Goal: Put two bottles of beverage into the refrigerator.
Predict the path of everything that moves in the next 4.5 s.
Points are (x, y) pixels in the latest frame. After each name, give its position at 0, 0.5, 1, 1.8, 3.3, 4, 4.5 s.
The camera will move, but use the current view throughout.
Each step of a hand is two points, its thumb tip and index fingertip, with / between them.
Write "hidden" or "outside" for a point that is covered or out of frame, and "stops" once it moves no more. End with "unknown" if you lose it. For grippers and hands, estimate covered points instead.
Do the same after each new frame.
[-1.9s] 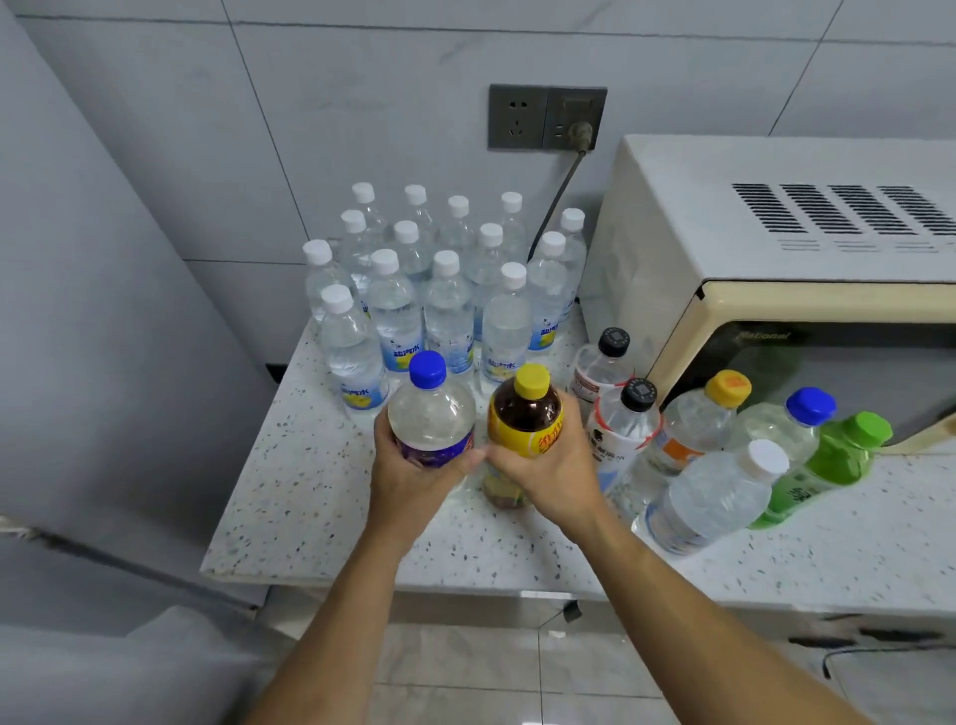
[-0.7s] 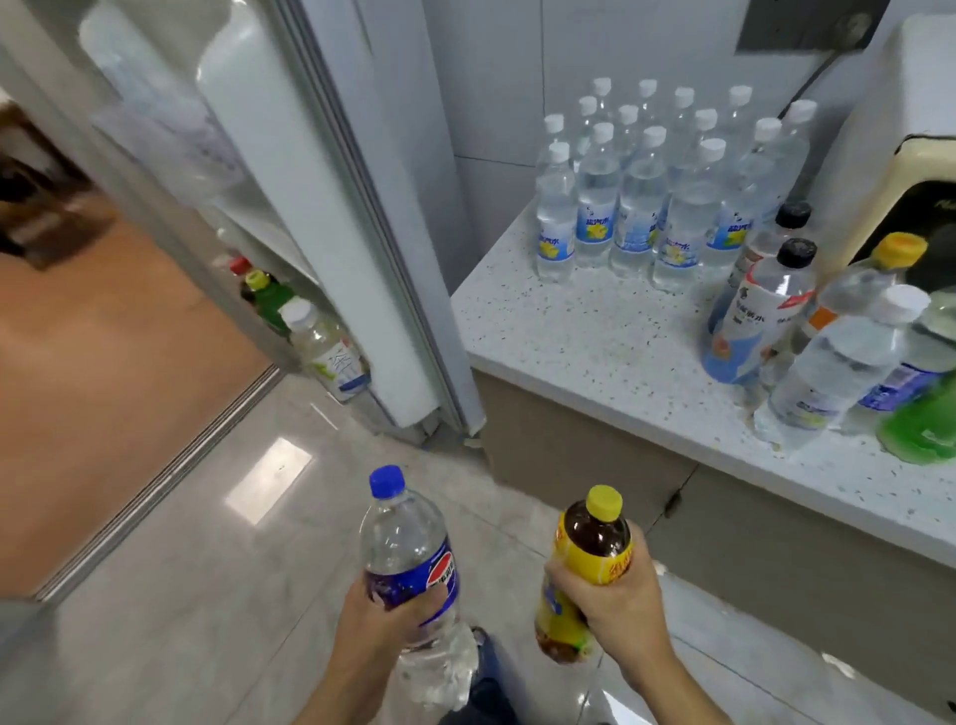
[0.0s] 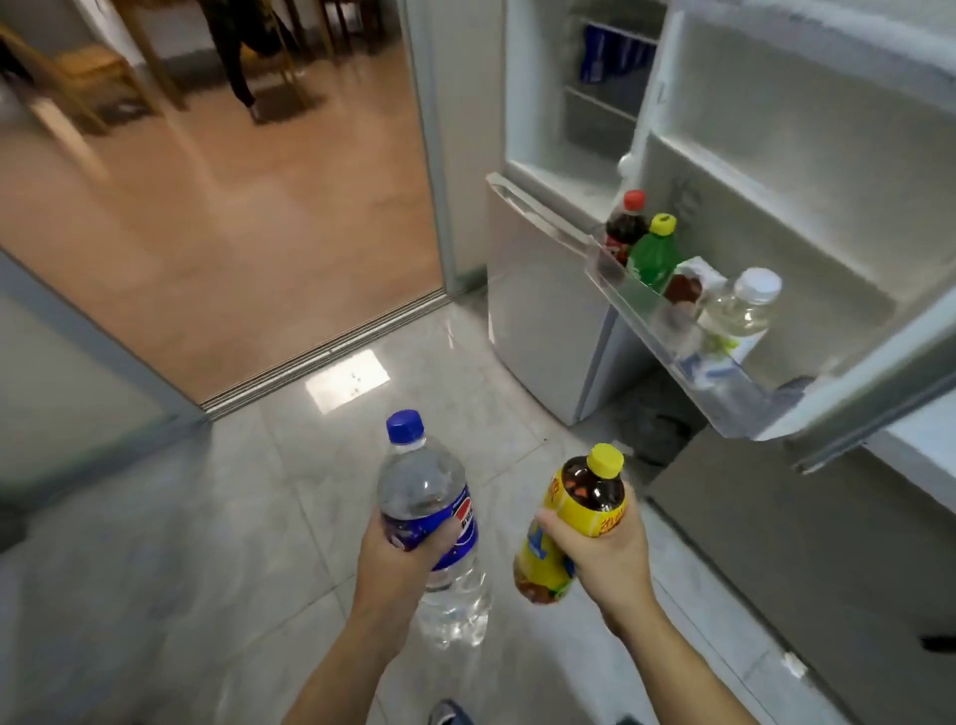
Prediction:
clear Pepsi bottle with blue cap: (432, 526) (361, 324) (411, 197) (505, 95) (532, 68) (530, 116) (535, 81)
yellow-label iced tea bottle: (569, 523) (457, 324) (488, 212) (554, 127) (575, 93) (551, 124) (575, 83)
left hand: (462, 535)/(422, 484) (382, 333)/(349, 310) (426, 210)/(409, 188) (520, 102)/(517, 86) (541, 58)/(552, 56) (522, 129)/(520, 154) (512, 101)/(518, 122)
right hand: (538, 522)/(578, 482) (437, 339)/(473, 313) (470, 232)/(508, 216) (542, 141)/(579, 133) (603, 81)/(606, 101) (547, 142)/(533, 172) (560, 114)/(555, 142)

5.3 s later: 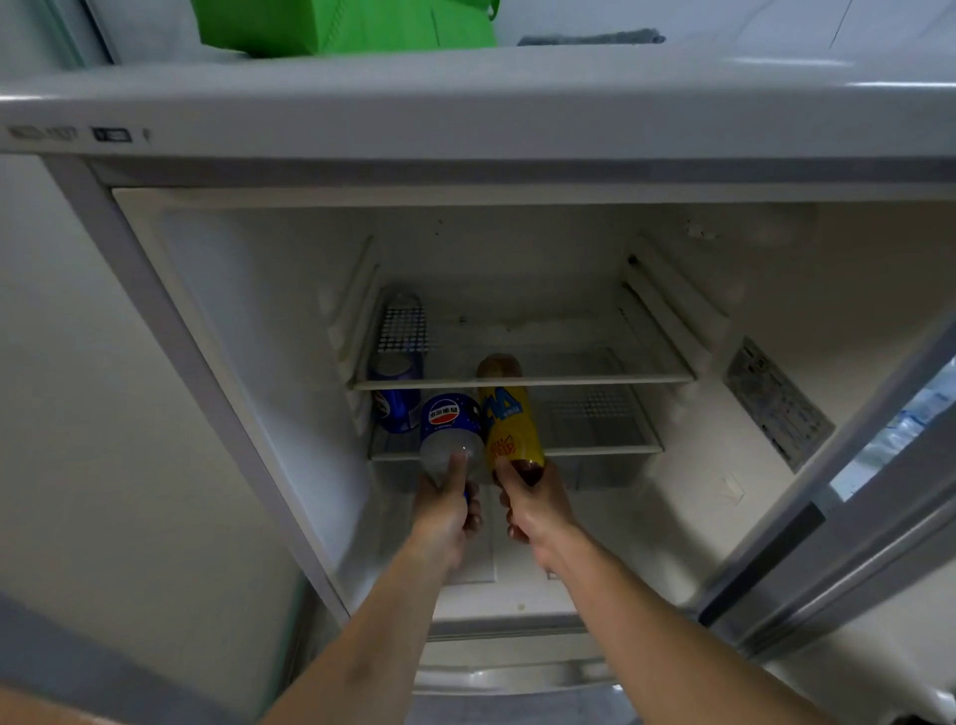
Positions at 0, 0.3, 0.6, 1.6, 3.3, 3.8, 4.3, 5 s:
clear Pepsi bottle with blue cap: (451, 423) (449, 413) (451, 413) (449, 385) hidden hidden hidden hidden
yellow-label iced tea bottle: (509, 416) (507, 405) (507, 408) (500, 378) hidden hidden hidden hidden
left hand: (464, 449)/(473, 472) (462, 446)/(423, 443) (461, 488)/(462, 446) (460, 544)/(451, 484) outside outside unknown
right hand: (497, 458)/(508, 463) (489, 450)/(517, 436) (497, 473)/(526, 436) (488, 480)/(505, 433) unknown

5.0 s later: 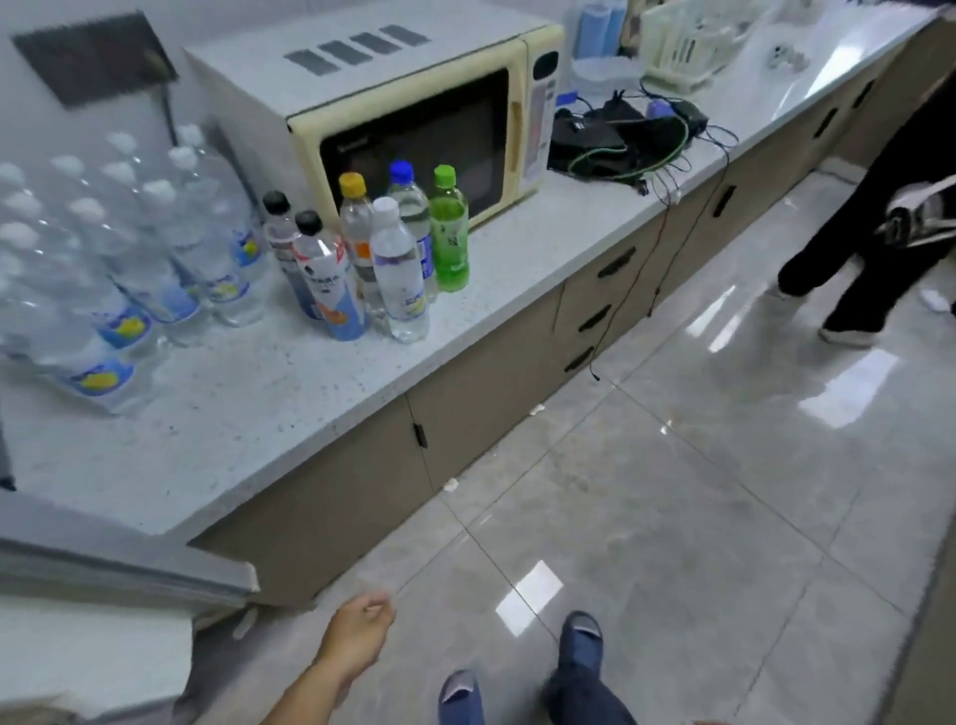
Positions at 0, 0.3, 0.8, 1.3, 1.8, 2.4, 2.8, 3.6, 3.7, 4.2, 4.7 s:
black-capped bottle with blue athlete label: (290, 254) (290, 254) (290, 254) (290, 254) (295, 249) (243, 375) (250, 388) (350, 580) (382, 630) outside outside
black-capped bottle with grapefruit label: (327, 278) (327, 278) (327, 278) (327, 278) (331, 298) (326, 334) (340, 334) (445, 438) (461, 470) (422, 679) outside

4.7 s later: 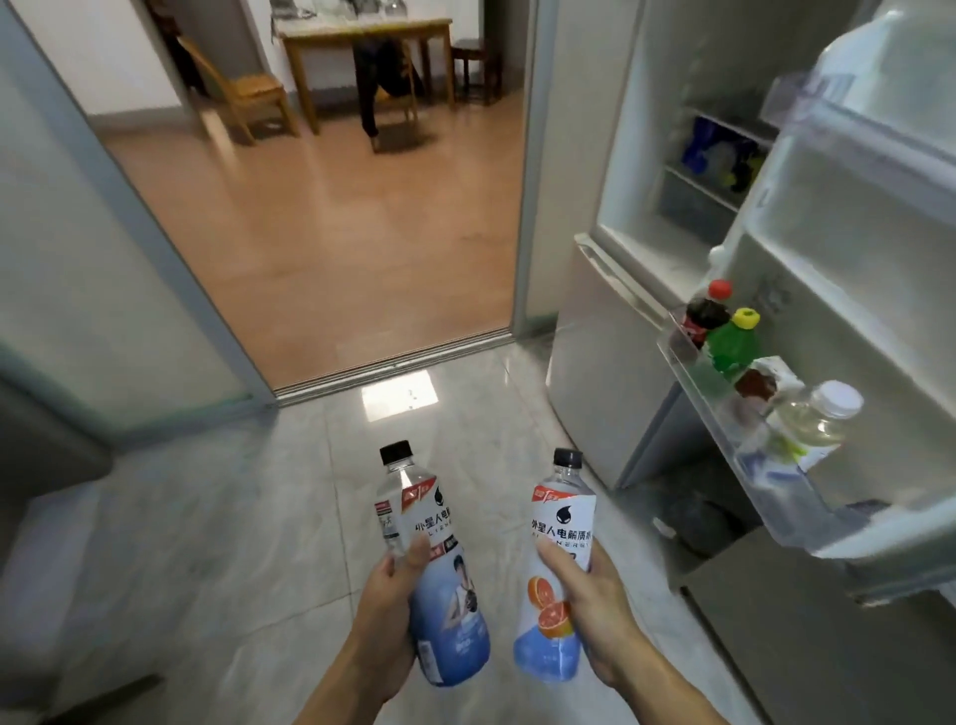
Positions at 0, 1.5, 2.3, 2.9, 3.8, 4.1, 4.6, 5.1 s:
black-capped bottle with blue athlete label: (432, 565) (525, 199) (639, 188) (665, 197) (666, 193) (666, 192) (665, 198) (652, 188)
black-capped bottle with grapefruit label: (556, 567) (585, 250) (693, 228) (712, 208) (685, 243) (696, 244) (714, 228) (706, 230)
left hand: (436, 542)/(450, 533) (533, 188)/(542, 202) (650, 196)/(652, 182) (677, 196)/(679, 190) (682, 193)/(685, 190) (684, 193)/(686, 186) (682, 197)/(686, 187) (682, 182)/(665, 186)
right hand: (534, 545)/(540, 537) (575, 226)/(587, 231) (674, 206)/(709, 218) (723, 187)/(748, 185) (671, 247)/(708, 235) (678, 255)/(707, 250) (720, 209)/(753, 222) (729, 207)/(735, 230)

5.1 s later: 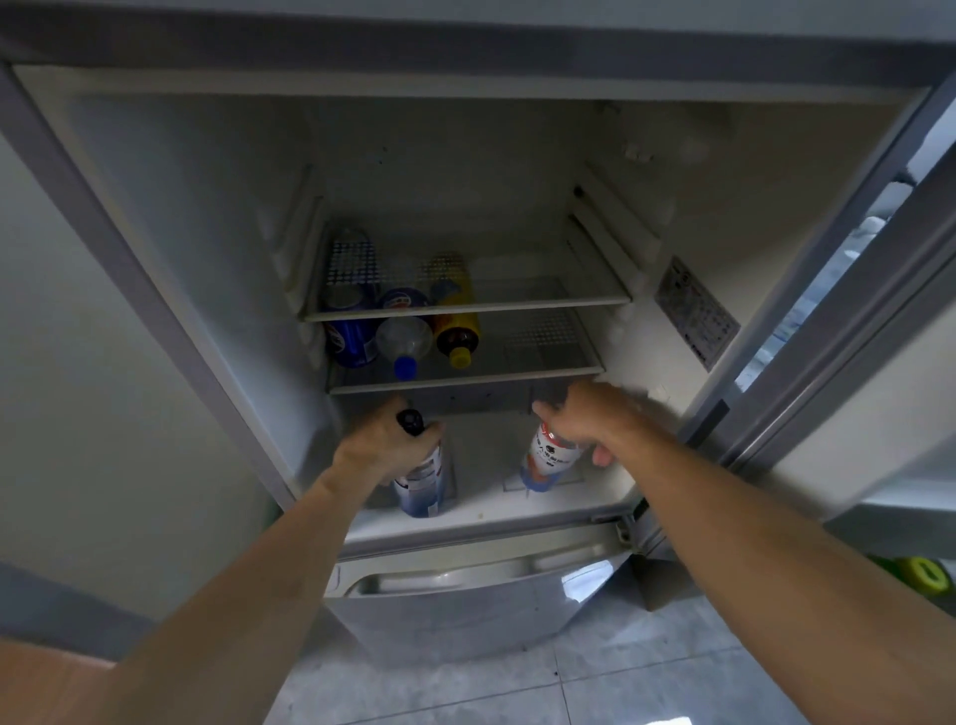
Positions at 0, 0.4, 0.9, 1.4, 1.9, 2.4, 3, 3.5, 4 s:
black-capped bottle with blue athlete label: (418, 468) (438, 475) (506, 360) (512, 351) (502, 307) (498, 294) (499, 295) (502, 304) (502, 304)
black-capped bottle with grapefruit label: (553, 450) (547, 471) (574, 378) (561, 353) (546, 323) (541, 302) (539, 297) (543, 308) (543, 308)
left hand: (441, 421)/(414, 441) (424, 448)/(416, 448) (531, 395)/(519, 350) (516, 417)/(545, 363) (515, 375)/(531, 323) (507, 374)/(518, 315) (507, 388)/(511, 330) (517, 402)/(524, 366) (619, 525)/(586, 540)
right hand: (538, 403)/(574, 420) (588, 461)/(571, 484) (591, 398)/(598, 384) (557, 403)/(586, 368) (550, 378)/(558, 334) (537, 371)/(555, 319) (538, 386)/(548, 324) (544, 399)/(548, 371) (652, 542)/(653, 549)

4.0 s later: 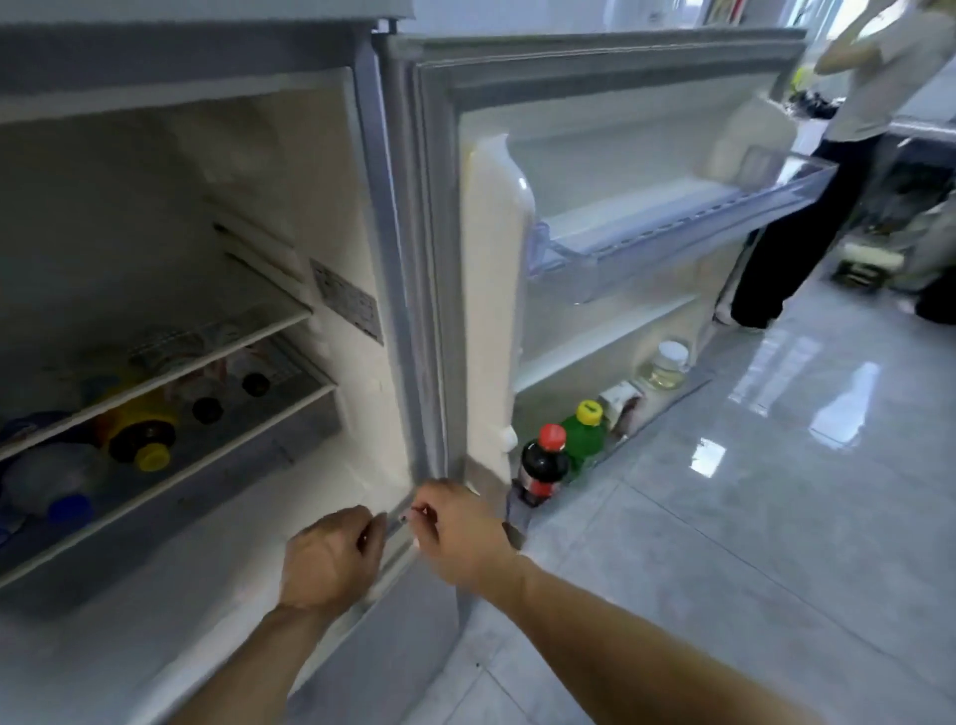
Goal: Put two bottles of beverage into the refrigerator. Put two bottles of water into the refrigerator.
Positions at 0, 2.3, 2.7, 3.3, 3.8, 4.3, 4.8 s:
white-capped water bottle with lemon label: hidden hidden (512, 272) (512, 272) (512, 272) (510, 267) (538, 266)
white-capped water bottle with lemon label: hidden (536, 238) (536, 238) (536, 238) (536, 238) (538, 240) (559, 248)
left hand: (378, 519)/(357, 553) (708, 547)/(712, 552) unknown
right hand: (414, 512)/(420, 517) (948, 551)/outside unknown

